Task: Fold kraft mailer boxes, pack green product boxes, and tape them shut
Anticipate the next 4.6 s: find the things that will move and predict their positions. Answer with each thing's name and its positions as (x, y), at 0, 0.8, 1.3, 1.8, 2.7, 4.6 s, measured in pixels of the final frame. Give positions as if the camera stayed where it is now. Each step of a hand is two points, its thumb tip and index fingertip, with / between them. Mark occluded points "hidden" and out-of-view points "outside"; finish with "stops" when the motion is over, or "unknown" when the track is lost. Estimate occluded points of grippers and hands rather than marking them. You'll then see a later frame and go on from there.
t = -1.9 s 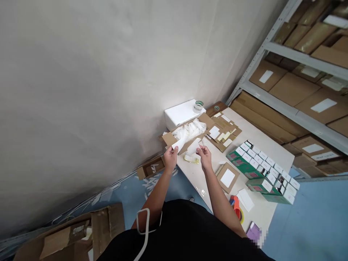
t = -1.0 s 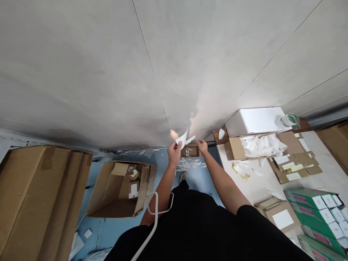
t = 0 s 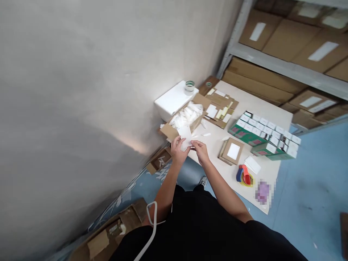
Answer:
white shipping label: (185, 136) (247, 140) (236, 143) (232, 141) (232, 144) (223, 148)
small kraft mailer box: (232, 152) (232, 152) (232, 152) (232, 152) (229, 149) (219, 150)
left hand: (190, 145)/(187, 139) (241, 144)/(236, 143) (229, 144)/(230, 144) (225, 143)/(227, 143) (228, 145)/(231, 140) unknown
right hand: (191, 141)/(189, 144) (251, 147)/(245, 147) (236, 147)/(239, 148) (232, 146)/(234, 146) (231, 147)/(232, 149) (223, 160)/(225, 156)

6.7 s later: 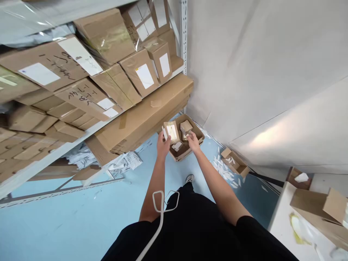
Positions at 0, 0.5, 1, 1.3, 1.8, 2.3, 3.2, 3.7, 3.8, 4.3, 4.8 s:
small kraft mailer box: (171, 132) (178, 135) (184, 138) (184, 138) hidden hidden hidden hidden hidden hidden hidden
left hand: (171, 136)/(164, 131) (187, 132)/(186, 126) (263, 166)/(262, 157) (320, 217)/(321, 207) unknown

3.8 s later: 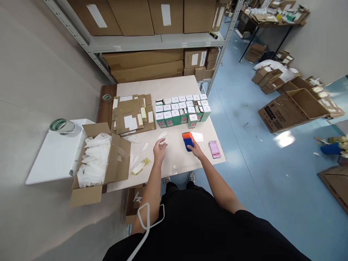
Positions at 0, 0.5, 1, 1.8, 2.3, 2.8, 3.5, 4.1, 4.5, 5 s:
orange and blue tape dispenser: (188, 141) (181, 143) (181, 144) (142, 154) (132, 158) (138, 154) (138, 151) (96, 141) (59, 162) (52, 172)
left hand: (165, 143)/(165, 139) (176, 139)/(176, 139) (175, 141)/(175, 138) (129, 161)/(133, 161) (100, 158)/(118, 158) (104, 154)/(113, 153) (80, 154)/(91, 146) (1, 197)/outside outside outside
right hand: (187, 145)/(189, 141) (182, 152)/(180, 142) (182, 154)/(180, 145) (142, 166)/(143, 157) (131, 174)/(133, 162) (134, 169)/(133, 156) (131, 163)/(133, 152) (86, 154)/(92, 145) (51, 174)/(54, 168) (44, 178)/(38, 170)

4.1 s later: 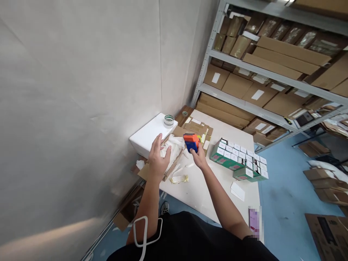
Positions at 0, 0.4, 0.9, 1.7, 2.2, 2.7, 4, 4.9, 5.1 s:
orange and blue tape dispenser: (192, 142) (156, 137) (147, 140) (148, 135) stops
green product box with white top: (244, 174) (244, 174) (244, 174) (244, 174) (244, 174) (243, 170) (214, 169) (208, 177) (207, 177)
left hand: (170, 147)/(161, 133) (125, 151)/(114, 141) (123, 150)/(118, 141) (219, 153)/(222, 146) (242, 162)/(243, 156) unknown
right hand: (191, 148)/(192, 144) (153, 142)/(155, 139) (148, 142)/(148, 135) (234, 169)/(236, 163) (251, 170)/(254, 164) (250, 176)/(250, 169) (219, 175)/(217, 167) (209, 186)/(212, 176) (211, 185)/(213, 175)

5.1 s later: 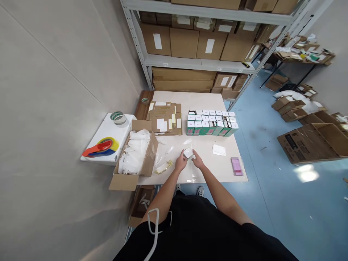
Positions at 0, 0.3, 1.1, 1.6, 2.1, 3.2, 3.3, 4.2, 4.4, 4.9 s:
green product box with white top: (188, 154) (189, 150) (199, 148) (196, 151) (187, 151) (192, 156) stops
pale green bottle with silver lid: hidden hidden hidden hidden hidden (192, 154) (192, 154) (195, 150) (199, 139) (200, 137)
left hand: (186, 158)/(183, 149) (187, 156)/(188, 147) (193, 154)/(194, 147) (191, 156)/(190, 151) (189, 156)/(186, 145) (190, 151)/(188, 146) (192, 156)/(192, 149) (195, 161)/(192, 152) (195, 163)/(192, 151) (205, 136)/(192, 115)
right hand: (193, 160)/(192, 150) (194, 159)/(193, 150) (200, 156)/(202, 149) (201, 149)/(204, 144) (192, 157)/(189, 151) (197, 161)/(195, 152) (196, 159)/(195, 153) (193, 149)/(196, 142) (198, 136)/(199, 127) (201, 126)/(204, 111)

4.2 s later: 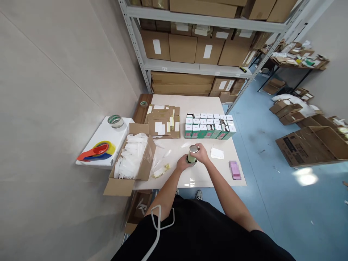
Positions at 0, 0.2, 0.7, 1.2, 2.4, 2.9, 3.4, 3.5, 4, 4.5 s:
pale green bottle with silver lid: (192, 154) (196, 143) (197, 142) (206, 137) (209, 141) (191, 138) (185, 140) (188, 141) (193, 152) (193, 155)
left hand: (193, 164)/(190, 156) (192, 167)/(190, 155) (201, 140)/(188, 119) (205, 129)/(189, 111) (209, 133)/(188, 117) (190, 129)/(178, 112) (187, 132)/(187, 122) (189, 133)/(188, 125) (191, 148)/(190, 143) (193, 156)/(193, 154)
right hand: (191, 153)/(194, 146) (195, 140)/(195, 131) (197, 130)/(200, 116) (202, 147)/(205, 123) (203, 154)/(211, 129) (187, 150)/(198, 127) (182, 147)/(195, 129) (185, 148)/(196, 130) (194, 165)/(195, 150) (193, 163)/(193, 153)

